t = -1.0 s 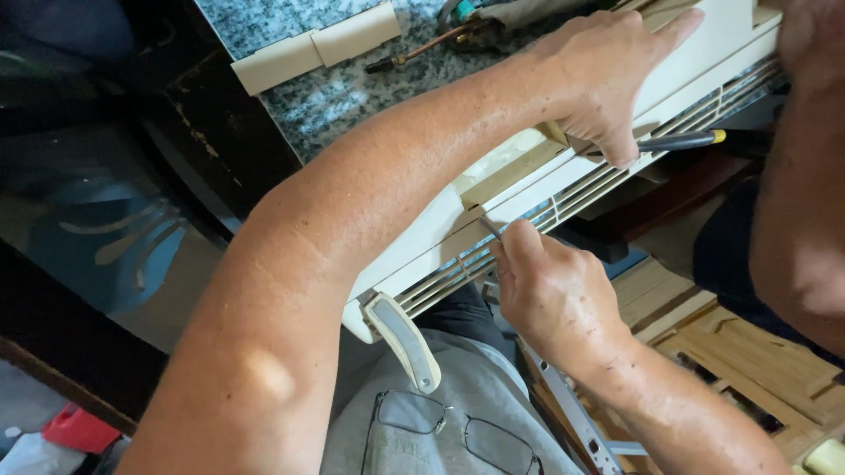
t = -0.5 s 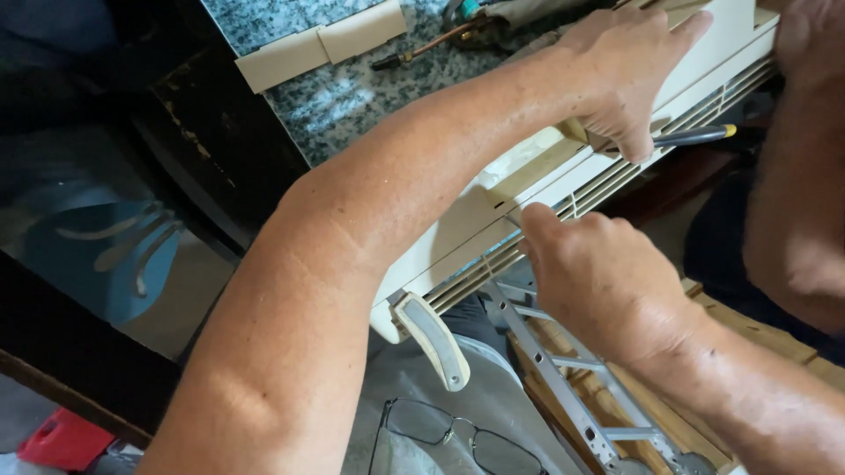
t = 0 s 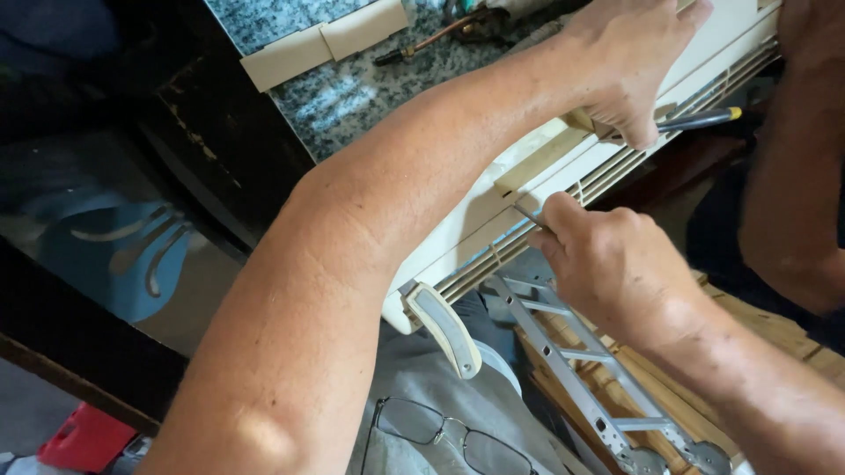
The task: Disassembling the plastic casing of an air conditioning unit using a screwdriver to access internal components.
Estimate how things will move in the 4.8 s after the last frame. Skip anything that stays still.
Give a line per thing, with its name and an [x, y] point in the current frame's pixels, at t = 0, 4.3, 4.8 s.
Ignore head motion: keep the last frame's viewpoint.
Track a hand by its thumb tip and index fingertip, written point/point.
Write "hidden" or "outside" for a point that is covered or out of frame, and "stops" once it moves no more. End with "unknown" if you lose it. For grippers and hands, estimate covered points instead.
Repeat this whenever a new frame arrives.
thin metal screwdriver: [533, 218] [521, 221] [504, 220]
right hand: [537, 235]/[572, 239] [528, 218]/[560, 220] [515, 223]/[548, 222]

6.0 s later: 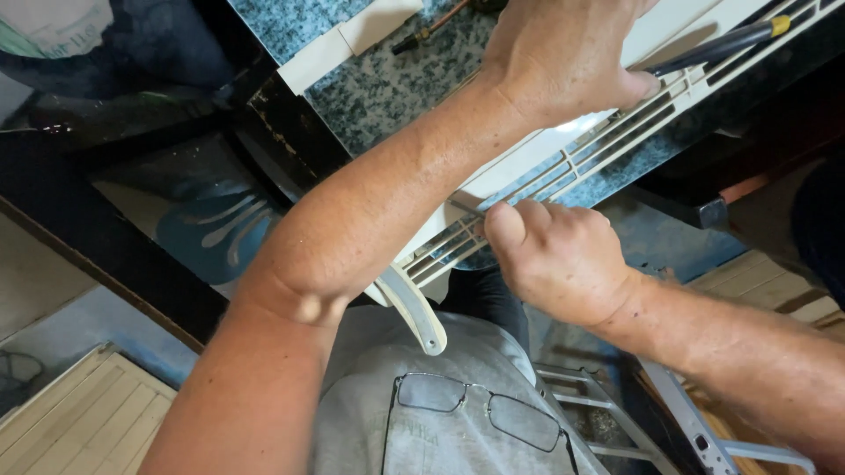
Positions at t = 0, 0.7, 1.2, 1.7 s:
left hand: [653, 76]/[638, 21] [654, 76]/[648, 12] [658, 79]/outside [655, 71]/outside
right hand: [499, 224]/[520, 231] [497, 217]/[523, 224] [511, 202]/[517, 212] [482, 218]/[516, 211]

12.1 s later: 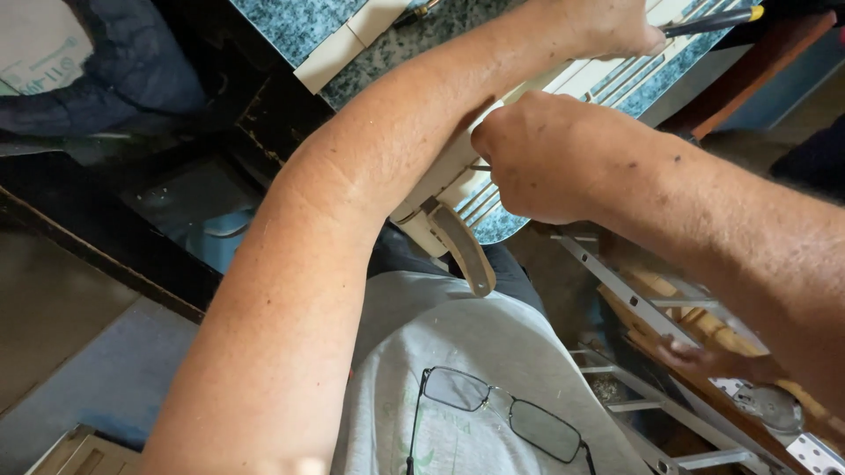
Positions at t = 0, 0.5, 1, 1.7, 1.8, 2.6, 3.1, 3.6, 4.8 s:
thin metal screwdriver: [483, 168] [476, 169] [472, 160] [488, 142] [488, 140] [523, 157] [508, 155] [506, 137] [513, 151]
right hand: [535, 169]/[519, 174] [525, 155]/[517, 172] [518, 136]/[518, 142] [502, 128]/[523, 132] [501, 125]/[523, 128] [546, 176]/[519, 156] [538, 167]/[513, 152] [542, 148]/[516, 140] [527, 167]/[526, 163]

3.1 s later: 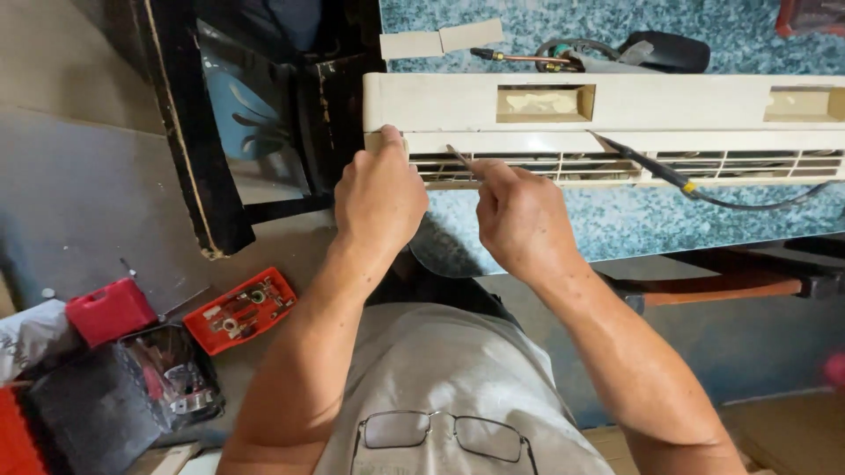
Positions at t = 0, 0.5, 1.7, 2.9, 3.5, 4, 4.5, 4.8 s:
left hand: [408, 173]/[385, 137] [408, 175]/[384, 136] [448, 101]/[412, 99] [445, 98]/[399, 99] stops
right hand: [483, 187]/[472, 165] [492, 170]/[480, 159] [474, 179]/[476, 179] [465, 190]/[457, 170] [477, 167]/[473, 165] [475, 170]/[470, 164] stops

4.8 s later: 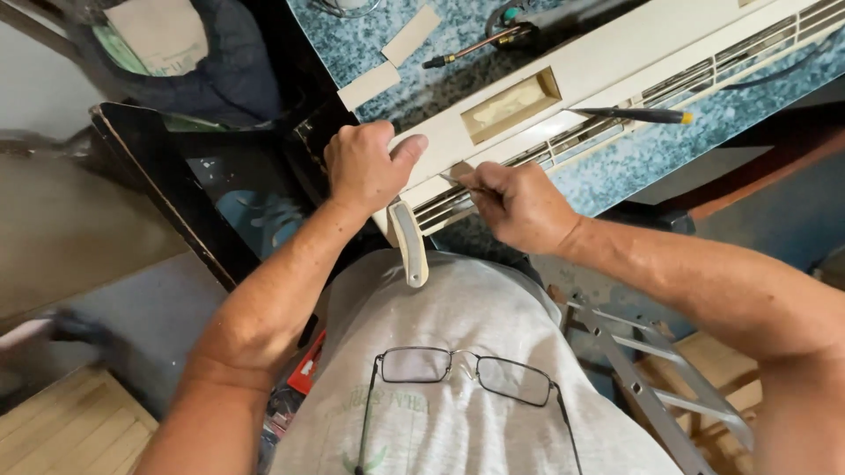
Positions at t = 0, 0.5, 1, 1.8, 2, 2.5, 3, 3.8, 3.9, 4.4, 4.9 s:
thin metal screwdriver: [467, 186] [451, 175] [453, 174] [451, 169] [450, 167] [448, 168] [448, 169] [496, 177] [495, 165] [487, 146] [473, 113]
cream plastic air conditioner unit: [597, 98] [597, 98] [597, 98] [597, 98] [597, 98] [597, 98] [597, 98] [597, 98] [597, 98] [602, 84] [605, 70]
left hand: [423, 139]/[379, 161] [418, 133]/[374, 157] [417, 129]/[382, 151] [422, 121]/[365, 147] [422, 120]/[365, 146] [425, 119]/[368, 145] [420, 115]/[361, 140] [415, 115]/[356, 139] [414, 116]/[356, 141] [417, 121]/[364, 147] [414, 125]/[377, 150]
right hand: [471, 194]/[461, 187] [464, 196]/[463, 192] [468, 186]/[473, 188] [464, 170]/[476, 182] [463, 169]/[471, 179] [460, 166]/[462, 179] [468, 174]/[471, 188] [502, 197]/[497, 171] [502, 185]/[497, 148] [486, 165]/[496, 156] [460, 151]/[482, 126]

